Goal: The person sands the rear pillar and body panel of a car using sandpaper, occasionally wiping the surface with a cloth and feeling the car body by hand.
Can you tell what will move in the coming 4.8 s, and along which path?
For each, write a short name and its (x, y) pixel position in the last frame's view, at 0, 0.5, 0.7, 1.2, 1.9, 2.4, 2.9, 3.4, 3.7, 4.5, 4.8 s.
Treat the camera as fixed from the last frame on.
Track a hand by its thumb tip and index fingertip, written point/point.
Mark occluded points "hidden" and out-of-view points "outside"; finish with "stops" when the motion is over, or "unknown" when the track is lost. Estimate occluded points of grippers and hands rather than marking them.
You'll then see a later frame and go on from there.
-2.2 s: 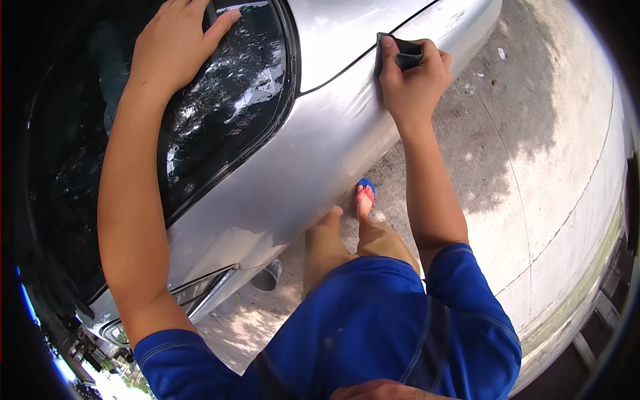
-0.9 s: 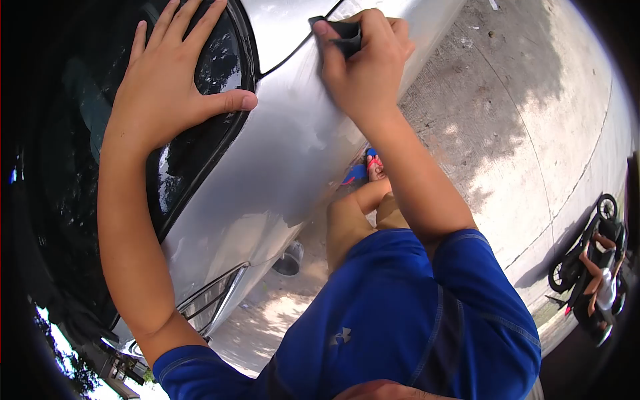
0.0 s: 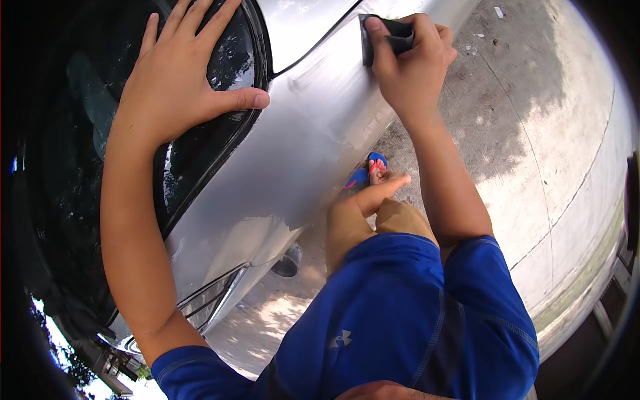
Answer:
dark gray sandpaper piece: (388, 37) (400, 29) (344, 62) (337, 54) (328, 86) (321, 79) (326, 85) (318, 87) (305, 93) (359, 42) (394, 10)
left hand: (279, 105)/outside (253, 102)/outside (269, 97)/outside (281, 101)/outside (279, 103)/outside (249, 103)/outside stops
right hand: (349, 40)/(369, 47) (350, 39)/(366, 42) (321, 55)/(341, 61) (331, 37)/(352, 42) (354, 33)/(371, 34) (362, 13)/(389, 21) (347, 30)/(368, 36) (321, 59)/(337, 58) (315, 55)/(331, 57) (345, 24)/(366, 35) (329, 46)/(341, 52)

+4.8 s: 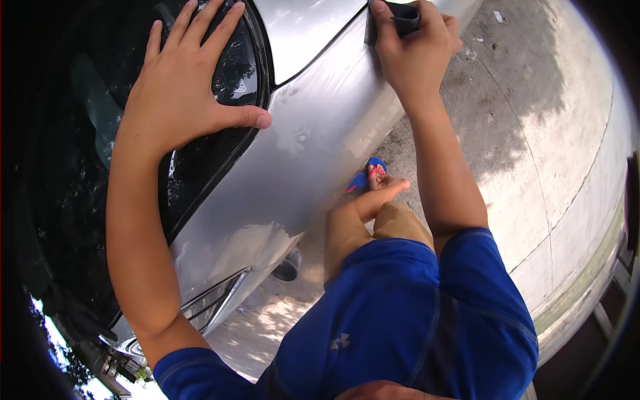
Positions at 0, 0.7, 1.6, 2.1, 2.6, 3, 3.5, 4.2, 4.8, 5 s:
dark gray sandpaper piece: (394, 20) (326, 91) (479, 180) (498, 40) (385, 0) (268, 242) (217, 260) (255, 258) (237, 255) (213, 258)
left hand: (252, 126)/(245, 8) (251, 111)/(235, 1) (428, 57)/outside (218, 277)/(174, 293) (330, 180)/(298, 143) (131, 326)/(101, 332) (124, 330)/(103, 334) (180, 287)/(156, 262) (201, 289)/(186, 283) (200, 287)/(182, 276)
right hand: (329, 56)/(341, 62) (367, 3)/(392, 16) (493, 195)/(484, 158) (503, 62)/(503, 28) (360, 39)/outside (269, 254)/(252, 237) (240, 276)/(215, 269) (257, 273)/(240, 259) (244, 275)/(223, 268) (239, 282)/(218, 270)

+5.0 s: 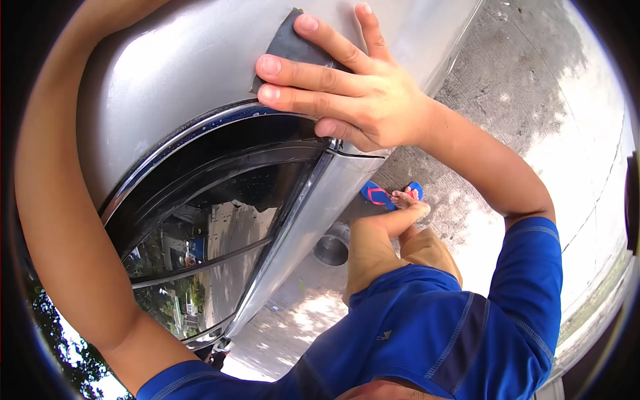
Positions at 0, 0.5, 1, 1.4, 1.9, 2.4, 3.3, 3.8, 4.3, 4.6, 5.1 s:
dark gray sandpaper piece: (294, 52) (345, 75) (406, 122) (373, 111) (367, 116) (361, 104) (386, 115) (397, 120) (379, 128) (371, 143) (389, 119)
right hand: (333, 126)/(291, 96) (351, 131)/(315, 104) (388, 132)/(401, 103) (342, 103)/(354, 97) (329, 101)/(344, 99) (329, 100)/(334, 94) unknown

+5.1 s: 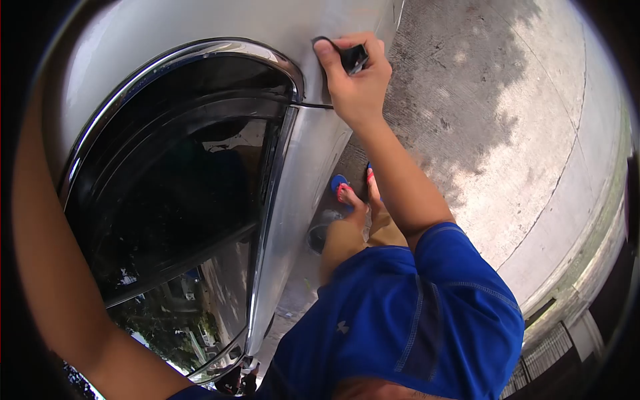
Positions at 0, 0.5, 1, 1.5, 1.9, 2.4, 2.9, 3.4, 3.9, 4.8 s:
dark gray sandpaper piece: (346, 57) (436, 15) (331, 101) (330, 101) (315, 83) (325, 85) (322, 86) (367, 117) (355, 108) (353, 104)
right hand: (314, 52)/(334, 54) (424, 7)/(423, 7) (306, 137)/(321, 85) (301, 141)/(314, 89) (332, 138)/(316, 104) (337, 127)/(316, 104) (336, 127)/(314, 106) (357, 120)/(364, 108) (328, 117)/(343, 103) (332, 104)/(353, 89)

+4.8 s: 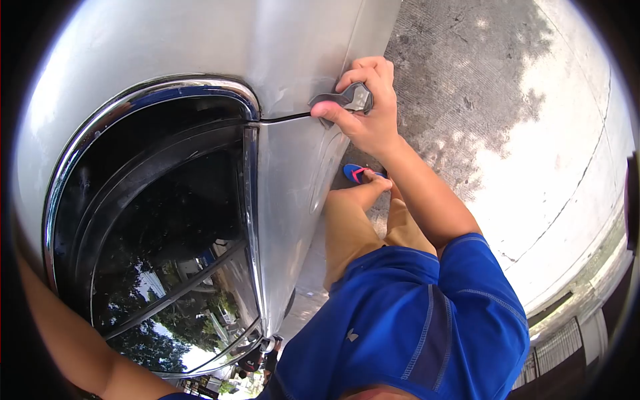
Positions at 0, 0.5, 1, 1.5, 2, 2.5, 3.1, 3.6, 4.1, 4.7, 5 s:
dark gray sandpaper piece: (342, 101) (351, 60) (337, 95) (336, 56) (336, 15) outside outside outside (301, 21) (336, 43) (359, 32)
right hand: (312, 104)/(342, 80) (315, 131)/(335, 76) (309, 162)/(325, 97) (305, 38)/outside (301, 38)/outside outside (271, 20)/outside (246, 30)/outside (262, 34)/outside (303, 60)/(331, 3) (332, 77)/(356, 19)

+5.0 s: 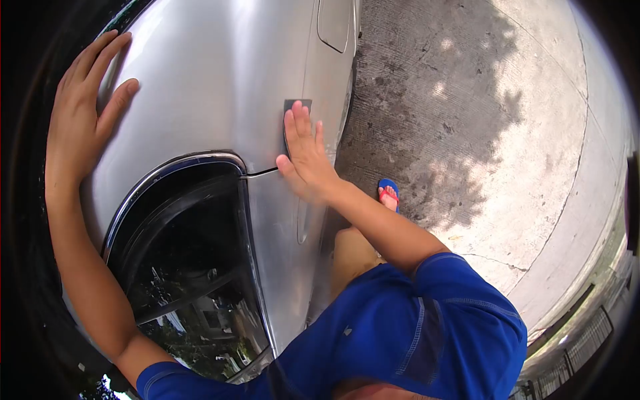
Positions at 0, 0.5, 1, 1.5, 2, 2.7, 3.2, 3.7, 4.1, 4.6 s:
dark gray sandpaper piece: (297, 114) (443, 195) (454, 219) (432, 221) (427, 210) (241, 129) (188, 110) (227, 113) (148, 142) (187, 120)
dark wiping cloth: hidden (51, 320) (44, 289) (52, 143) (102, 81) (74, 162) (39, 260) stops
left hand: (133, 82)/(126, 35) (297, 172)/(299, 124) (42, 269)/(37, 276) (85, 140)/(64, 125) (141, 102)/(126, 68) (121, 136)/(98, 142) unknown
right hand: (284, 149)/(295, 104) (452, 194)/(439, 172) (458, 223)/(451, 200) (436, 221)/(426, 207) (438, 207)/(426, 190) (225, 150)/(223, 101) (229, 174)/(197, 144) (246, 163)/(214, 143) (196, 171)/(159, 164) (195, 118)/(178, 81)

